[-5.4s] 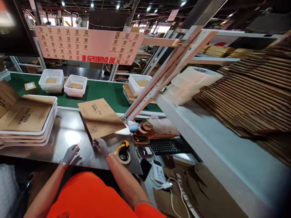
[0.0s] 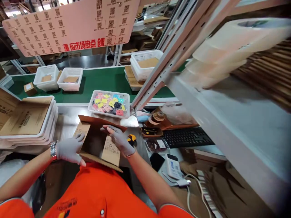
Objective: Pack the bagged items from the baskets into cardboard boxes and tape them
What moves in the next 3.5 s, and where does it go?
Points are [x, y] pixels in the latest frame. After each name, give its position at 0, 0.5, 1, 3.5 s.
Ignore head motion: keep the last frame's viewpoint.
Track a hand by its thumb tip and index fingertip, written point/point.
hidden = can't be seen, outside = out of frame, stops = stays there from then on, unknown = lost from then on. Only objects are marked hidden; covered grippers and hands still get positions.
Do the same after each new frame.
larger printed cardboard box: [98, 144] [98, 140] [98, 145] [89, 141]
left hand: [86, 159]/[87, 143] [92, 146]/[90, 137] [89, 159]/[89, 144] [85, 154]/[89, 139]
right hand: [107, 127]/[103, 127] [114, 133]/[109, 130] [114, 135]/[107, 130] [123, 143]/[124, 140]

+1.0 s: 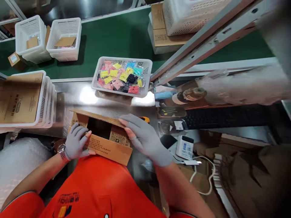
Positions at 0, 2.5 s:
larger printed cardboard box: [103, 137] [92, 128]
yellow tape dispenser with tape roll: [145, 121] [144, 128]
left hand: [93, 149]/[92, 133] [89, 141]/[92, 126]
right hand: [125, 129]/[115, 121] [134, 130]/[136, 125]

